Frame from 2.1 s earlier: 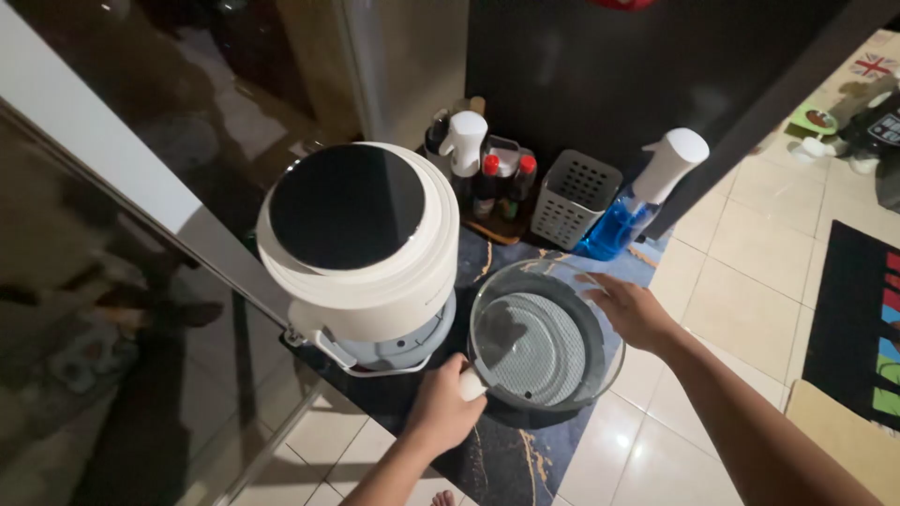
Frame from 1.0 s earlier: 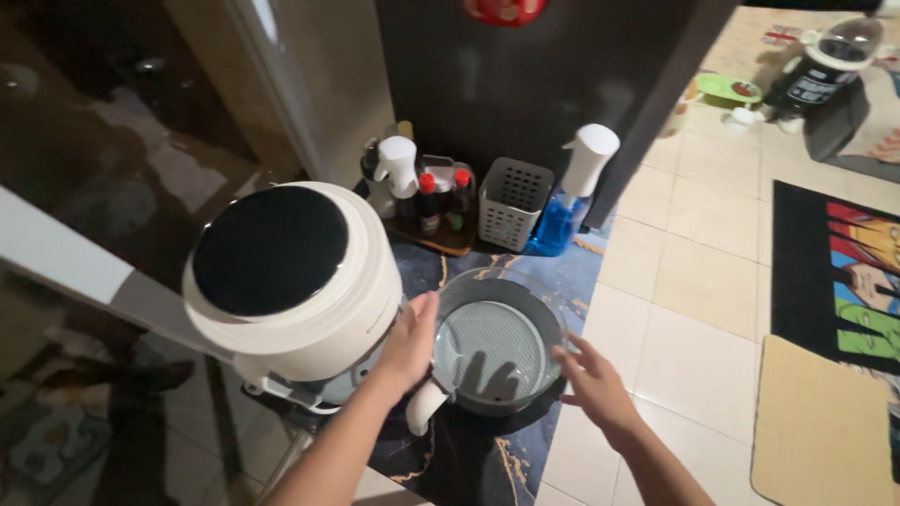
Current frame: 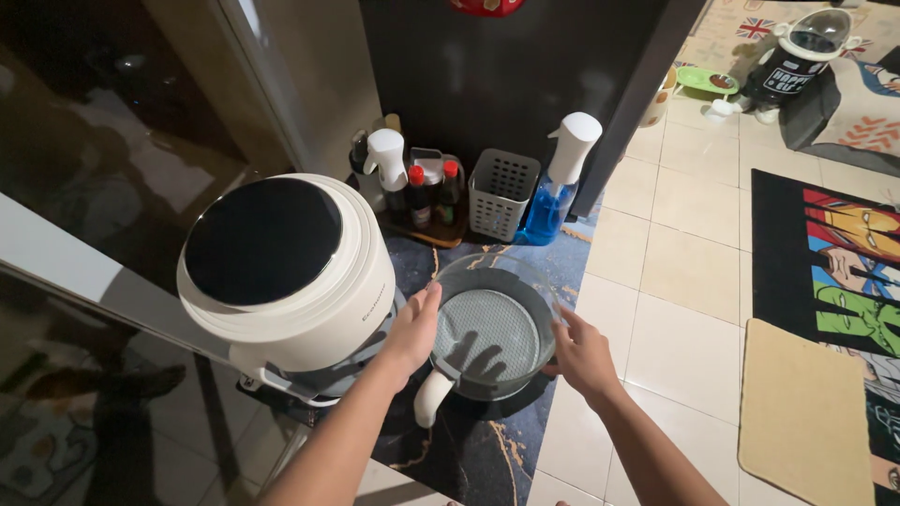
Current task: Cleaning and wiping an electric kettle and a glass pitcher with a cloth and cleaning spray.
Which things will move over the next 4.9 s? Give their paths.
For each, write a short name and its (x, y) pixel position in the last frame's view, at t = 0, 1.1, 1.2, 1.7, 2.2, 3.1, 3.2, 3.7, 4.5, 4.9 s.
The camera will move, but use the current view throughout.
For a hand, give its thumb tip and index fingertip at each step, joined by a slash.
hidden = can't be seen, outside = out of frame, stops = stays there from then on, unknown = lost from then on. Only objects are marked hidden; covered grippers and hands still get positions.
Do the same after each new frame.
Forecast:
glass pitcher bowl with white handle: (492, 326) (505, 310) stops
pale blue-white cloth: hidden outside outside outside outside outside outside outside (652, 159) (532, 262)
left hand: (435, 285)/(439, 286) outside/(500, 1) outside outside outside outside outside outside (646, 163)/(622, 180) (577, 320)/(574, 279)
right hand: (553, 320)/(554, 305) outside/(792, 77) outside/(831, 29) outside outside outside outside outside (714, 135)/(714, 108) (575, 261)/(537, 275)

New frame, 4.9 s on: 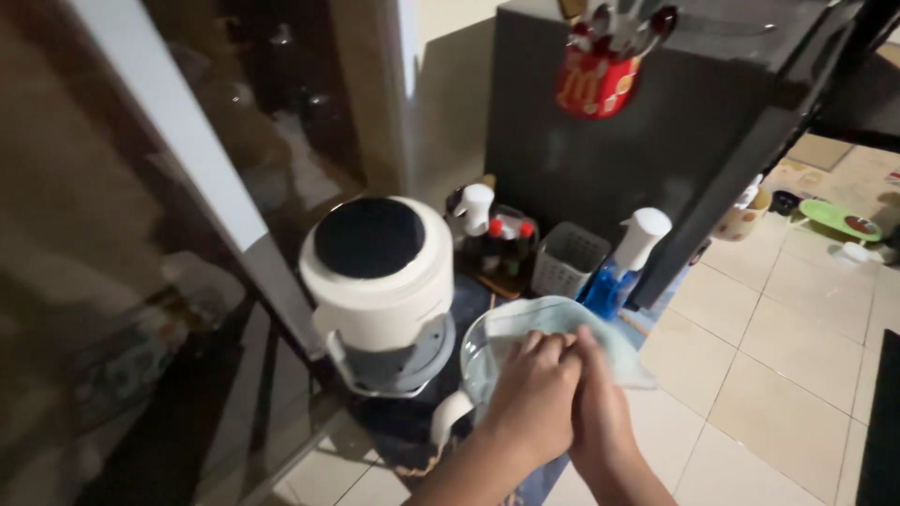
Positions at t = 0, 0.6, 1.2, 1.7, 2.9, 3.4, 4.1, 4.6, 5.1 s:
pale blue-white cloth: (548, 326) (520, 314) (453, 192) (431, 194) (296, 218) (371, 203) (518, 187) (543, 216) (571, 218)
blue spray bottle with white top: (624, 264) (624, 264) (618, 253) (616, 264) (550, 292) (631, 243) (624, 253) (639, 254) (639, 254)
left hand: (571, 388)/(579, 351) (495, 293)/(509, 293) (446, 174)/(446, 168) (420, 169)/(421, 170) (269, 201)/(276, 192) (342, 191)/(350, 188) (512, 176)/(505, 173) (514, 179)/(520, 181) (385, 241)/(378, 197)
right hand: (588, 337)/(553, 340) (599, 290)/(569, 291) (615, 244)/(639, 217) (608, 257)/(617, 218) (446, 263)/(463, 264) (593, 193)/(576, 173) (619, 233)/(634, 220) (611, 233)/(591, 218) (571, 228)/(560, 259)

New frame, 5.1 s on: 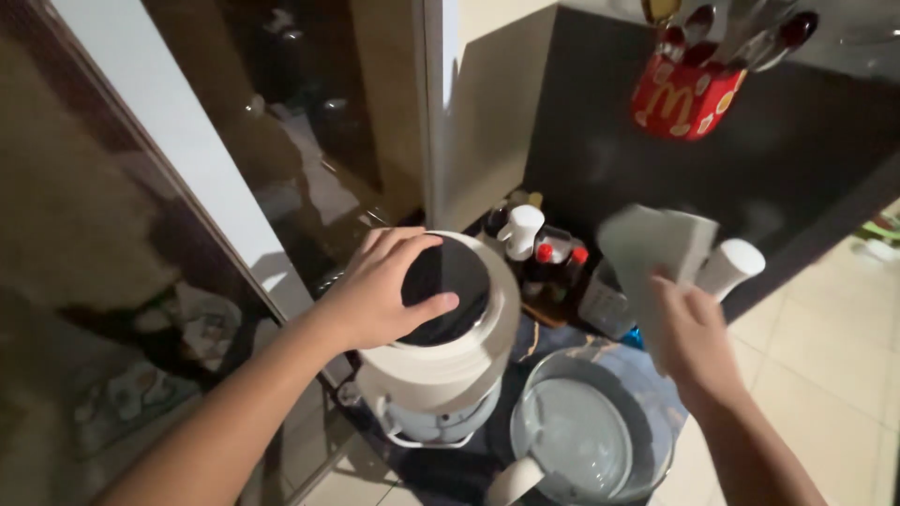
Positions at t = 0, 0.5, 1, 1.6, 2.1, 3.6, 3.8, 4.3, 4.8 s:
pale blue-white cloth: (652, 263) (469, 338) (495, 281) (382, 356) (494, 283) (517, 254) (536, 299) (491, 242) (445, 213)
left hand: (449, 297)/(435, 241) (395, 283)/(381, 227) (394, 278)/(384, 226) (368, 228)/(387, 221) (382, 252)/(387, 228) (392, 264)/(354, 237) (395, 265)/(360, 238) (394, 269)/(357, 243) (409, 274)/(359, 240)
right hand: (657, 277)/(637, 308) (475, 399)/(471, 356) (507, 330)/(507, 284) (365, 431)/(379, 359) (502, 321)/(514, 286) (527, 281)/(525, 320) (545, 319)/(533, 316) (500, 254)/(502, 280) (461, 223)/(467, 252)

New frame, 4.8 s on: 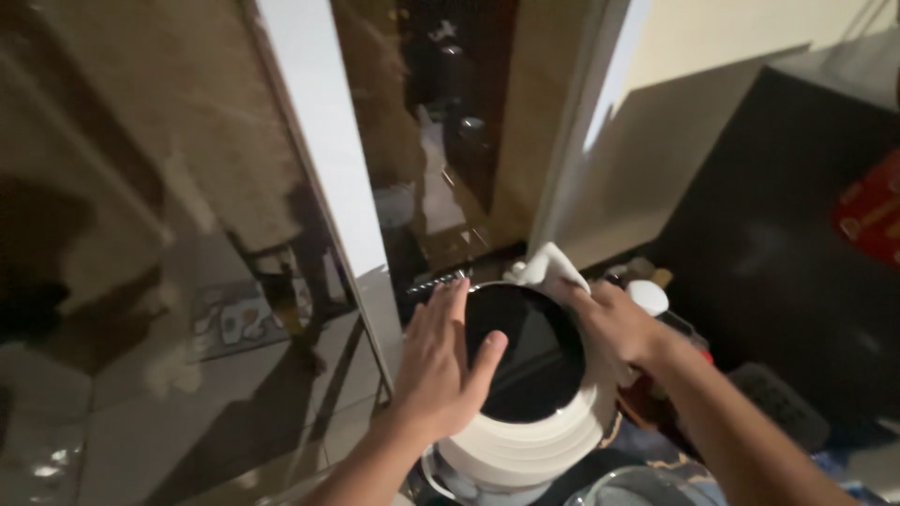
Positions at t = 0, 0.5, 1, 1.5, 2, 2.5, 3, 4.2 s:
pale blue-white cloth: (554, 270) (450, 290) (467, 436) (462, 434) (600, 416) (628, 344) (617, 389) (499, 456)
left hand: (496, 332)/(457, 276) (428, 324)/(402, 279) (369, 293)/(391, 259) (472, 292)/(486, 269) (488, 285)/(496, 265) (480, 284)/(487, 265) (475, 282)/(485, 262) (516, 365)/(504, 304)
right hand: (569, 286)/(564, 318) (475, 312)/(498, 318) (433, 504)/(430, 430) (433, 484)/(443, 431) (622, 439)/(612, 410) (642, 358)/(612, 379) (613, 403)/(568, 392) (489, 483)/(520, 439)

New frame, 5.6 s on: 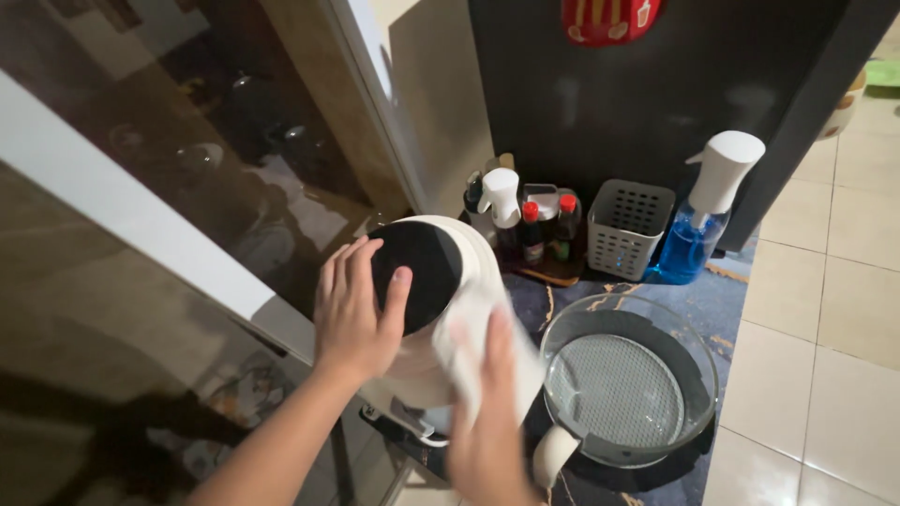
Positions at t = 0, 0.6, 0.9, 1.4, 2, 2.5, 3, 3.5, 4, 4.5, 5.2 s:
pale blue-white cloth: (482, 351) (520, 268) (426, 412) (466, 395) (380, 435) (456, 424) (422, 460) outside (405, 466) (451, 491) (476, 373)
cream electric kettle with black top: (426, 309) (426, 309) (426, 309) (426, 309) (426, 309) (426, 309) (426, 309) (442, 319) (449, 317) (465, 314) (443, 316)
left hand: (402, 275)/(375, 241) (403, 277)/(376, 240) (403, 275)/(377, 242) (403, 281)/(372, 246) (388, 280)/(364, 247) (328, 341)/(334, 324) (393, 359)/(447, 402) (383, 363)/(437, 393) (386, 372)/(426, 368) (384, 365)/(400, 374) (422, 274)/(382, 226)
right hand: (466, 386)/(462, 329) (516, 279)/(481, 289) (412, 442)/(437, 392) (446, 426)/(467, 382) (349, 458)/(373, 416) (421, 456)/(438, 432) (385, 498)/(391, 439) outside/(459, 494) (422, 447)/(426, 433) (479, 487)/(460, 459) (434, 408)/(470, 367)

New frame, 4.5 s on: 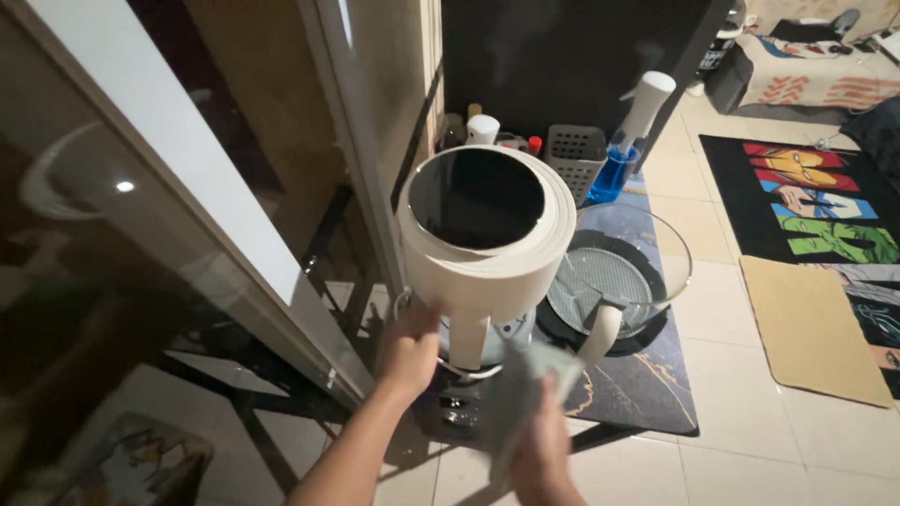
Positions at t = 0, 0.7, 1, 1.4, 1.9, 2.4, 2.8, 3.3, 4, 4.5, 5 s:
pale blue-white cloth: (523, 394) (553, 259) (571, 224) (559, 196) (562, 214) (545, 216) (547, 209) (558, 198) (565, 276) (566, 296) (569, 297)
left hand: (433, 304)/(431, 321) (490, 185)/(431, 153) (509, 195)/(440, 155) (540, 218)/(463, 130) (530, 219)/(456, 142) (533, 223)/(460, 141) (530, 217)/(442, 148) (394, 229)/(360, 217) (426, 363)/(390, 336) (416, 358)/(402, 349) (424, 363)/(416, 353)
right hand: (553, 373)/(516, 368) (529, 300)/(540, 261) (561, 248)/(544, 233) (563, 220)/(543, 212) (568, 246)/(553, 219) (550, 241)/(534, 245) (551, 220)/(526, 228) (564, 196)/(539, 208) (550, 205)/(526, 225) (553, 217)/(526, 240) (558, 217)/(532, 242)

